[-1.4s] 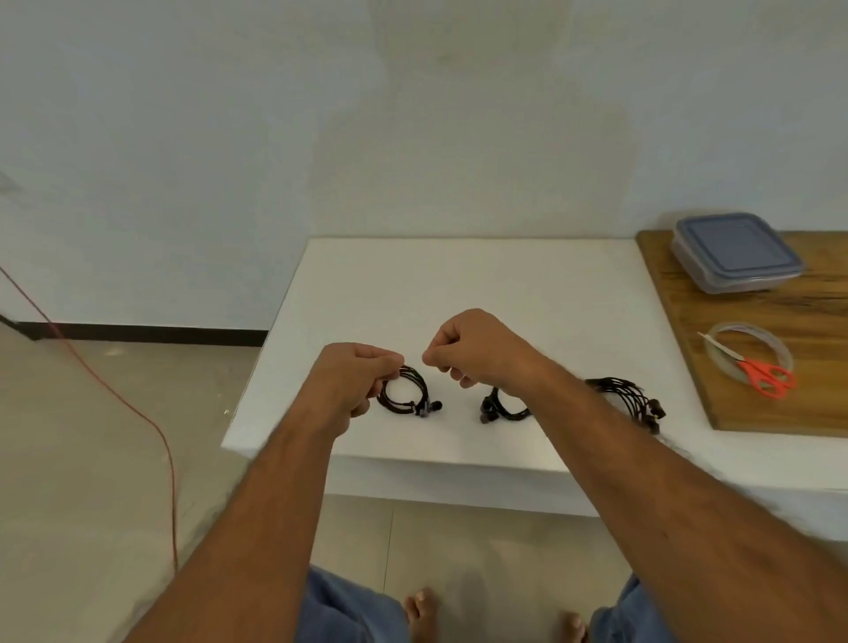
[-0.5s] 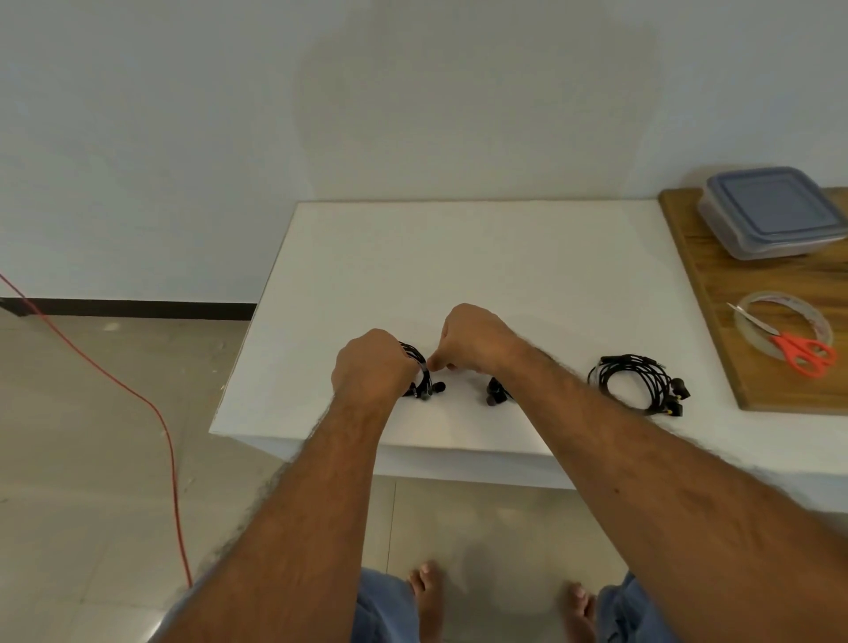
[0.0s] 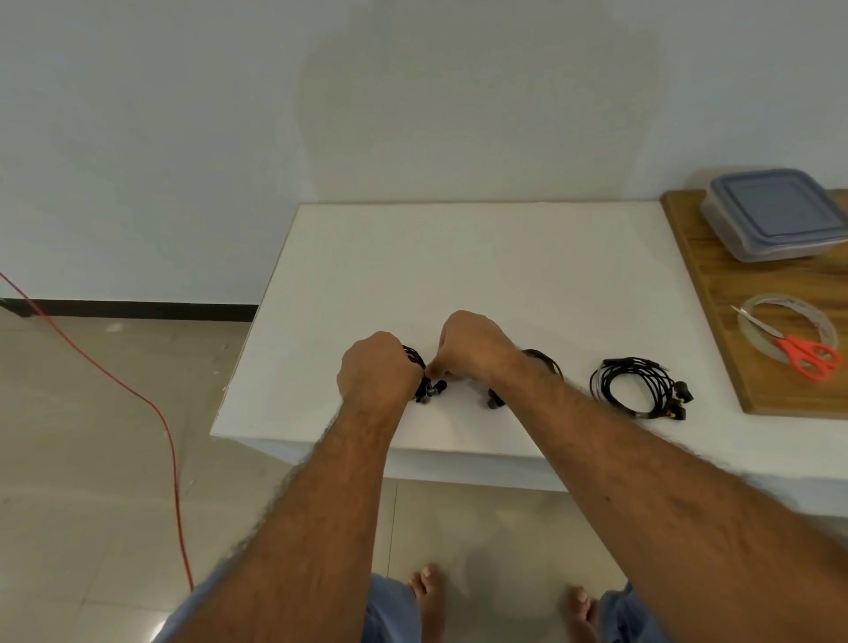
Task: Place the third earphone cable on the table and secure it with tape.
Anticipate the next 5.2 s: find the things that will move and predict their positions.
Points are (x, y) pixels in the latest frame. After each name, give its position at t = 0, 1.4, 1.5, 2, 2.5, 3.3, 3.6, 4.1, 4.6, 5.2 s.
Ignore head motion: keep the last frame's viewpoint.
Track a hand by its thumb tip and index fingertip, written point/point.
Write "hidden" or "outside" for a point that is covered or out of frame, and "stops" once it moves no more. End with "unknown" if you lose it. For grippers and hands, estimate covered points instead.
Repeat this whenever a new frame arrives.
coiled black earphones with silver earbuds: (421, 377) (419, 371) (419, 371) (413, 366) (416, 361) (423, 340) (425, 328) (438, 317) (441, 318) (431, 312)
left hand: (401, 375)/(399, 376) (426, 384)/(424, 390) (428, 384)/(427, 390) (431, 376)/(438, 386) (430, 369)/(432, 368) (426, 342)/(431, 343) (427, 334)/(432, 333) (427, 319)/(443, 305) (435, 318)/(441, 307) (429, 316)/(431, 310)
right hand: (433, 372)/(454, 361) (436, 370)/(439, 376) (437, 371)/(439, 378) (435, 367)/(439, 374) (432, 358)/(433, 360) (434, 340)/(435, 344) (435, 331)/(433, 329) (431, 323)/(431, 325) (434, 316)/(443, 324) (445, 309)/(447, 309)

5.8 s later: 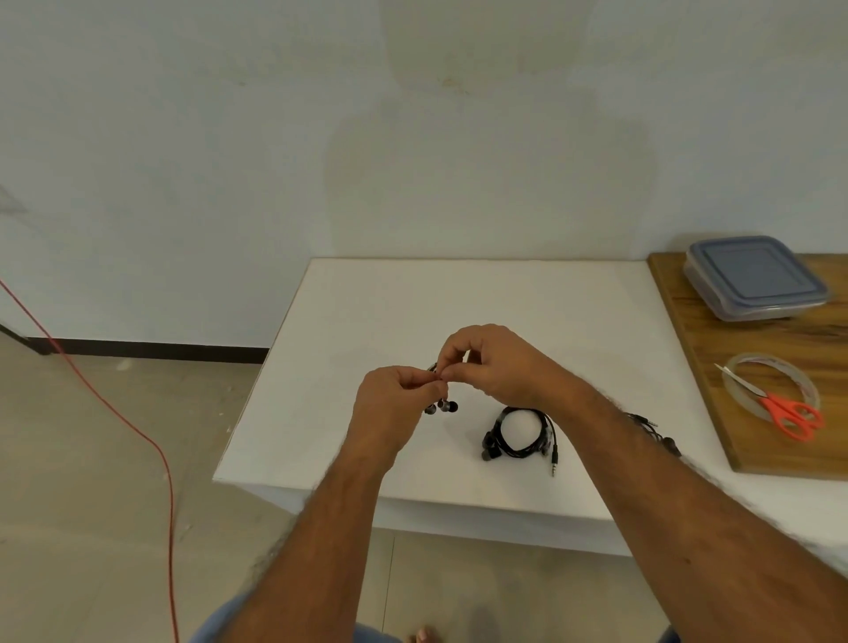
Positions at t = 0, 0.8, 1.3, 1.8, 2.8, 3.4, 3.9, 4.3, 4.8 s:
coiled black earphones with silver earbuds: (439, 391) (428, 389) (438, 395) (438, 396) (450, 396) (442, 396) (443, 406) (463, 408) (463, 408)
left hand: (444, 383)/(448, 383) (429, 373)/(434, 373) (437, 388)/(445, 386) (446, 410)/(452, 404) (451, 404)/(456, 398) (438, 395)/(441, 390) (423, 389)/(427, 379) (467, 340)/(468, 336) (678, 312)/(673, 311)
right hand: (444, 372)/(442, 378) (444, 365)/(435, 366) (442, 381)/(437, 371) (466, 373)/(460, 369) (481, 391)/(466, 379) (453, 391)/(447, 392) (463, 412)/(449, 404) (598, 344)/(595, 346) outside/(846, 295)

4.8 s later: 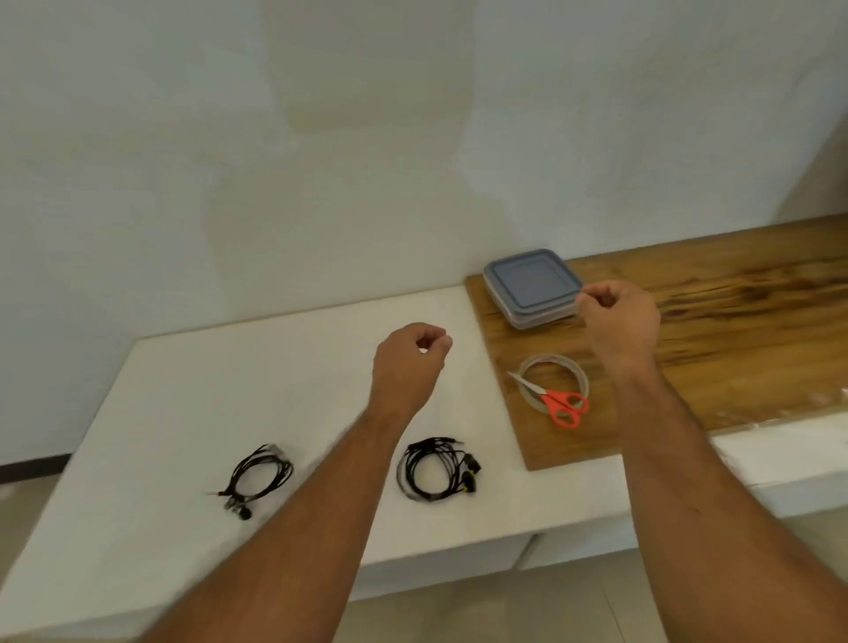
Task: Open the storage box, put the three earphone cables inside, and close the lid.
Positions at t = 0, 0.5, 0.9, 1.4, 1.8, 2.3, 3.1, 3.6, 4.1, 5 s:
clear plastic storage box: (534, 297) (537, 298) (466, 285) (330, 356) (330, 389) (333, 392) (333, 390) stops
blue-gray square lid: (534, 281) (537, 281) (465, 273) (329, 341) (330, 378) (327, 379) (340, 379) (321, 358) (437, 331) (431, 337)
left hand: (446, 336)/(447, 334) (514, 289)/(498, 295) (439, 292)/(430, 282) (280, 370)/(277, 343) (289, 394)/(286, 380) (282, 402)/(297, 409) (284, 429)/(304, 426) (282, 421)/(292, 423) (275, 419)/(289, 418) (407, 435)/(396, 437)
right hand: (582, 294)/(581, 294) (572, 284)/(580, 278) (500, 283)/(510, 277) (375, 380)/(387, 350) (365, 406)/(378, 369) (300, 420)/(308, 373) (298, 429)/(320, 424) (292, 384)/(306, 389) (465, 320)/(459, 331) (458, 439)/(484, 442)

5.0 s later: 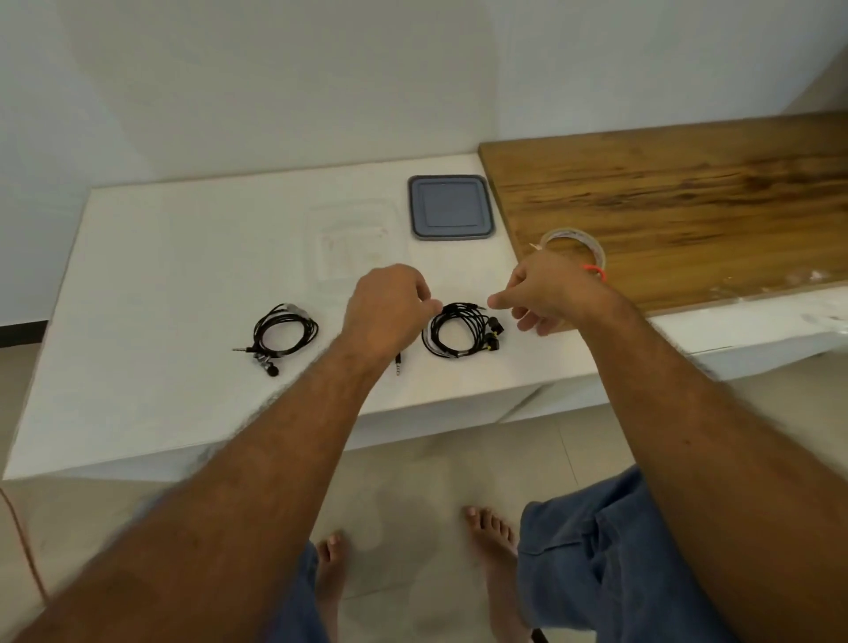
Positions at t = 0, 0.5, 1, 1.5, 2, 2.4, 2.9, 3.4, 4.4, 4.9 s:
large coil of black earphones: (460, 330) (468, 330) (461, 324) (460, 323) (459, 320) (452, 302) (381, 253) (333, 214) (339, 248) (329, 250)
left hand: (440, 297)/(426, 300) (445, 324)/(422, 333) (430, 311)/(425, 312) (432, 311)/(430, 306) (437, 309)/(436, 299) (437, 291)/(431, 283) (367, 239)/(364, 230) (287, 213)/(293, 211) (301, 247)/(296, 235) (310, 252)/(312, 252)
right hand: (487, 303)/(508, 307) (466, 327)/(494, 323) (459, 325)/(482, 310) (450, 318)/(466, 294) (463, 307)/(466, 303) (451, 294)/(456, 287) (391, 238)/(390, 237) (351, 206)/(352, 208) (371, 218)/(368, 220) (387, 236)/(389, 242)

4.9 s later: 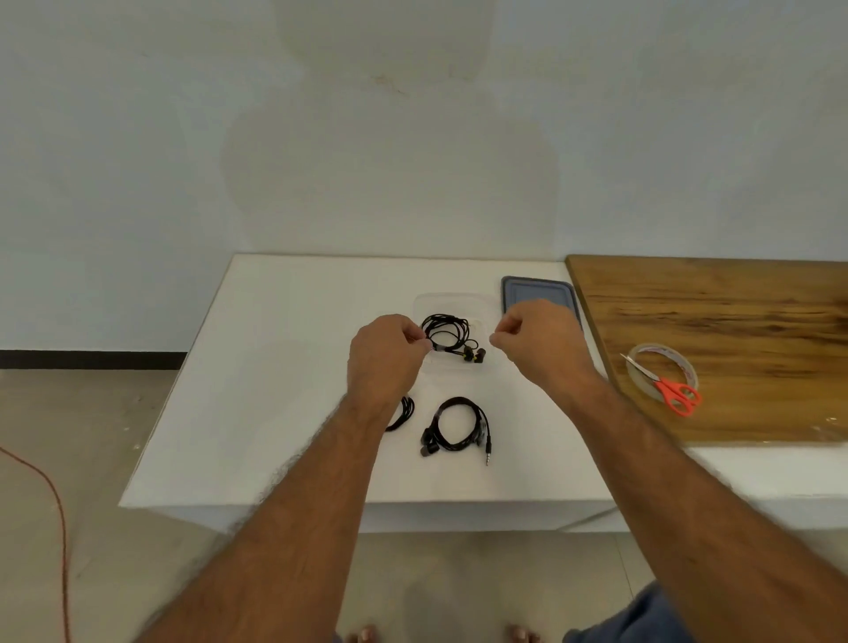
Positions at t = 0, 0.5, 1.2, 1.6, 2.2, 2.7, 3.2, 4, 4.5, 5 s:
coiled black earphones with silver earbuds: (400, 414) (400, 414) (400, 414) (400, 414) (400, 414) (400, 414) (381, 409) (389, 387) (471, 302) (481, 320)
small coil of black earphones: (456, 426) (459, 427) (471, 405) (471, 329) (451, 337) (461, 344) stops
left hand: (426, 338)/(428, 338) (437, 415)/(417, 418) (452, 395)/(444, 401) (452, 319)/(448, 325) (431, 322)/(431, 336) (354, 376)/(340, 375) (376, 406)/(355, 404) (373, 382)/(366, 386) (452, 305)/(440, 312) (458, 321)/(443, 317)
right hand: (497, 333)/(497, 338) (463, 416)/(487, 412) (487, 390)/(493, 394) (488, 320)/(490, 327) (480, 329)/(482, 335) (403, 385)/(419, 387) (399, 403)/(419, 400) (414, 377)/(416, 378) (483, 298)/(485, 305) (481, 306)/(500, 314)

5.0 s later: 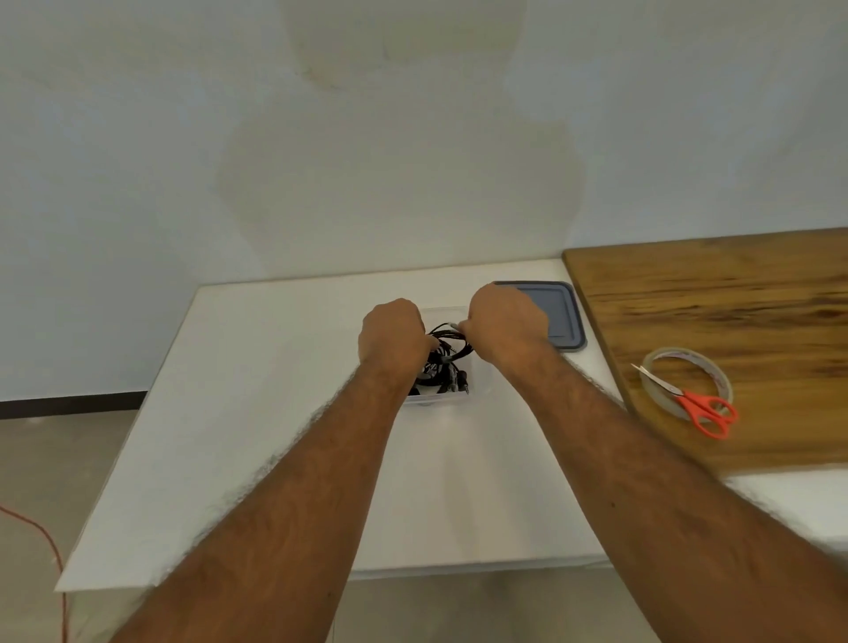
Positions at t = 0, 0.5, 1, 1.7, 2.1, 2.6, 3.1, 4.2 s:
coiled black earphones with silver earbuds: (445, 345) (442, 372) (442, 372) (442, 372) hidden hidden hidden hidden
blue-gray square lid: (546, 313) (546, 313) (546, 313) (569, 312) (478, 350) (440, 380) (447, 392) (446, 388)
left hand: (435, 340)/(418, 337) (400, 342)/(391, 340) (388, 346)/(374, 342) (403, 406)/(383, 397) (393, 388)/(407, 404) (390, 390)/(384, 376) (398, 395)/(391, 383) (393, 402)/(383, 376)
right hand: (461, 321)/(483, 328) (532, 338)/(528, 353) (510, 361)/(519, 329) (614, 299)/(602, 315) (533, 370)/(545, 360) (484, 393)/(501, 416) (490, 408)/(510, 421) (494, 413)/(512, 417)

